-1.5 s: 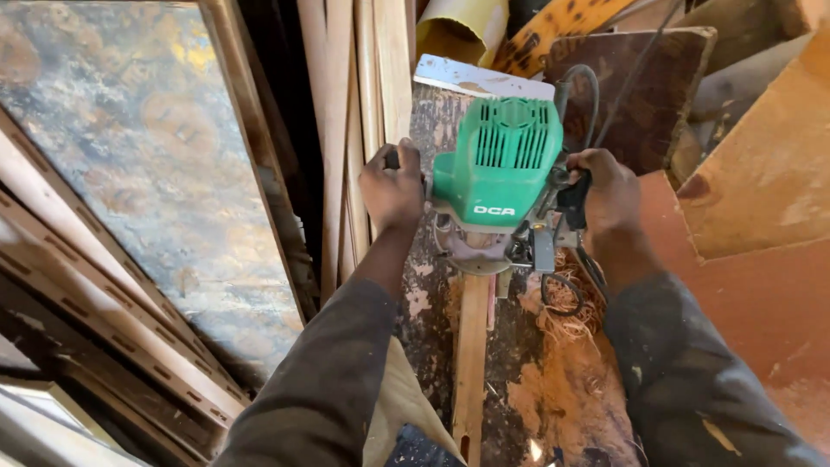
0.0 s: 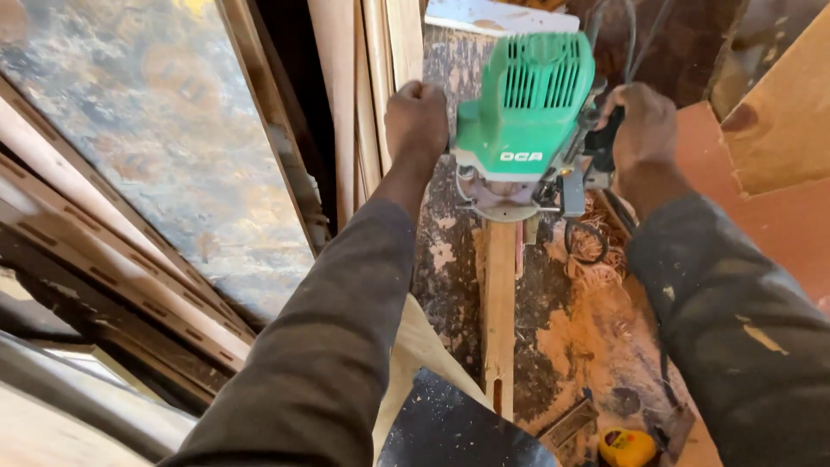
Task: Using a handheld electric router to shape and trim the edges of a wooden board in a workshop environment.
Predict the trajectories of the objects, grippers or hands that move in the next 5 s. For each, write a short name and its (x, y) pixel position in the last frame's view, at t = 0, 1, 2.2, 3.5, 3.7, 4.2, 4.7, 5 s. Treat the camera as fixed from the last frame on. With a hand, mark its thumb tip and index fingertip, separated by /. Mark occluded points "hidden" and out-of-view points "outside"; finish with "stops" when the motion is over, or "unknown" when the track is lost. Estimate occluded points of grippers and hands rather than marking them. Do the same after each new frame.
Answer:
green DCA electric router: (525, 127) (524, 134) (525, 130) (525, 125) (528, 119) (528, 114) (535, 102) (538, 106)
left hand: (428, 102)/(436, 112) (427, 101)/(441, 115) (427, 98)/(434, 114) (428, 95)/(436, 113) (432, 88)/(438, 104) (425, 71)/(432, 94) (429, 69)/(441, 87) (432, 72)/(441, 94)
right hand: (622, 96)/(606, 116) (616, 110)/(621, 125) (612, 114)/(597, 129) (628, 94)/(613, 115) (624, 85)/(617, 110) (632, 73)/(623, 74) (636, 65)/(619, 87) (640, 71)/(624, 90)

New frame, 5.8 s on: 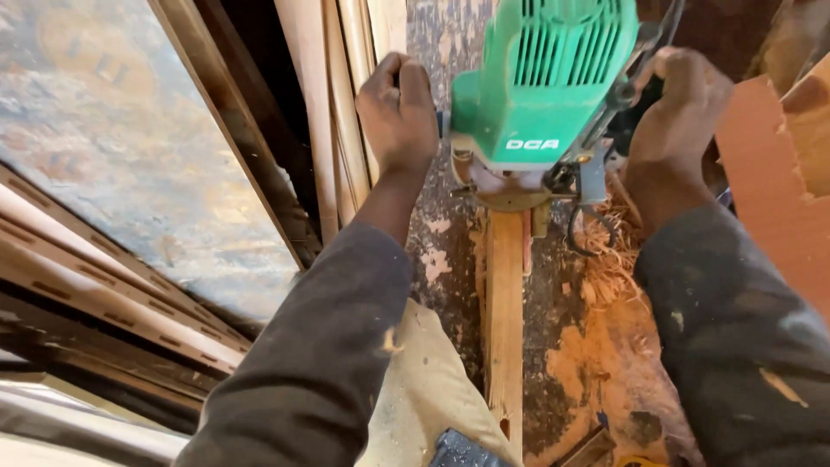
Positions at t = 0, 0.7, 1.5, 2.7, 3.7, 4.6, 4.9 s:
left hand: (413, 69)/(424, 100) (417, 64)/(428, 93) (422, 64)/(429, 93) (416, 53)/(432, 80) (408, 70)/(403, 67) (418, 62)/(430, 93) (417, 67)/(425, 99)
right hand: (673, 56)/(642, 92) (672, 53)/(652, 77) (669, 61)/(648, 78) (682, 48)/(647, 82) (643, 74)/(625, 96) (682, 50)/(649, 85) (638, 109)/(628, 106)

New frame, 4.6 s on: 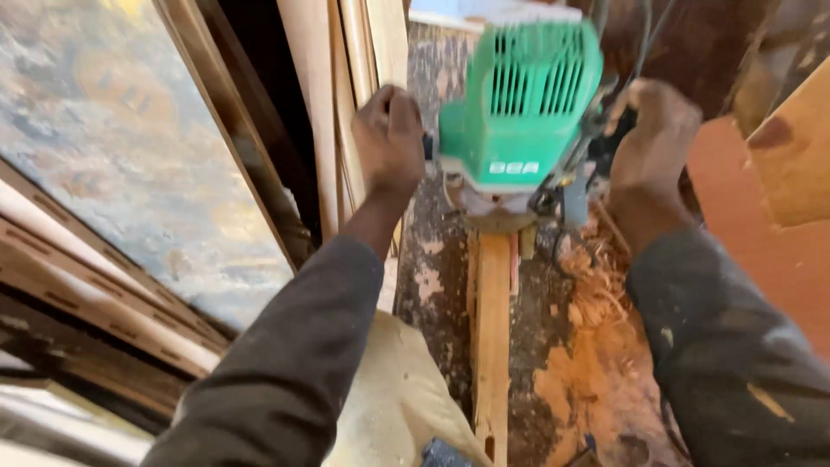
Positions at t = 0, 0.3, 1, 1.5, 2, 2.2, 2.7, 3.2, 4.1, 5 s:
green DCA electric router: (521, 132) (521, 141) (521, 152) (521, 141) (514, 144) (512, 138) (521, 130) (520, 144) (510, 153) (516, 150)
left hand: (405, 100)/(416, 127) (406, 103)/(413, 131) (402, 108)/(413, 136) (408, 103)/(416, 125) (407, 109)/(413, 128) (406, 103)/(411, 128) (396, 88)/(398, 123) (401, 105)/(408, 134) (399, 110)/(411, 141) (399, 113)/(407, 142)
right hand: (645, 92)/(618, 122) (618, 141)/(610, 137) (624, 122)/(615, 148) (641, 108)/(617, 126) (634, 95)/(605, 130) (616, 102)/(596, 135) (657, 75)/(617, 111) (648, 99)/(615, 123) (625, 116)/(609, 147) (641, 116)/(615, 140)

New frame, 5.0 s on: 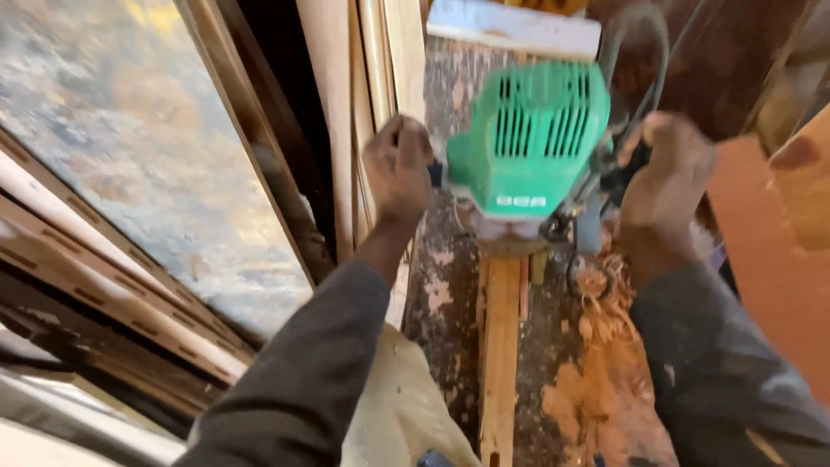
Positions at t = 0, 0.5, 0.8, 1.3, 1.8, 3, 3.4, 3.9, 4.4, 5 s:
green DCA electric router: (529, 166) (525, 163) (535, 162) (532, 165) (529, 176) (530, 158) (539, 148) (530, 151) (542, 148) (526, 140)
left hand: (417, 129)/(425, 157) (416, 117)/(430, 150) (410, 118)/(422, 146) (412, 109)/(432, 148) (418, 135)/(437, 135) (419, 116)/(430, 126) (417, 104)/(428, 114) stops
right hand: (652, 137)/(627, 157) (640, 127)/(615, 157) (682, 109)/(640, 146) (664, 123)/(632, 152) (643, 140)/(617, 169) (649, 116)/(620, 150) (673, 108)/(637, 134) (654, 115)/(627, 133) (669, 106)/(636, 137) (645, 106)/(618, 135)

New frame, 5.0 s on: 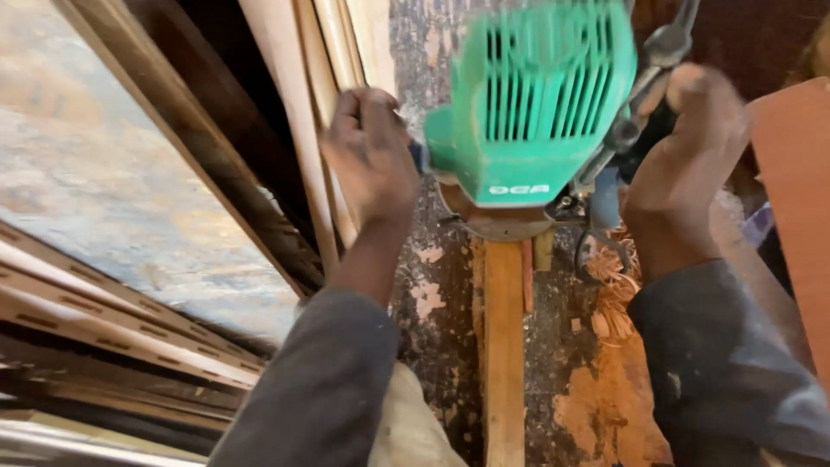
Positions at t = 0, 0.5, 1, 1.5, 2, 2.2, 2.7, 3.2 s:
green DCA electric router: (529, 136) (538, 177) (553, 176) (543, 172) (557, 174) (547, 172) (562, 168) (541, 184)
left hand: (379, 99)/(393, 111) (394, 133)/(407, 155) (373, 118)/(397, 138) (384, 131)/(409, 151) (372, 129)/(402, 146) (381, 135)/(403, 150) (373, 132)/(405, 148) (387, 145)/(414, 162)
right hand: (697, 84)/(651, 121) (705, 118)/(658, 160) (777, 99)/(698, 131) (718, 115)/(657, 166) (743, 109)/(677, 155) (708, 118)/(657, 153) (761, 126)/(692, 167) (710, 131)/(660, 183)

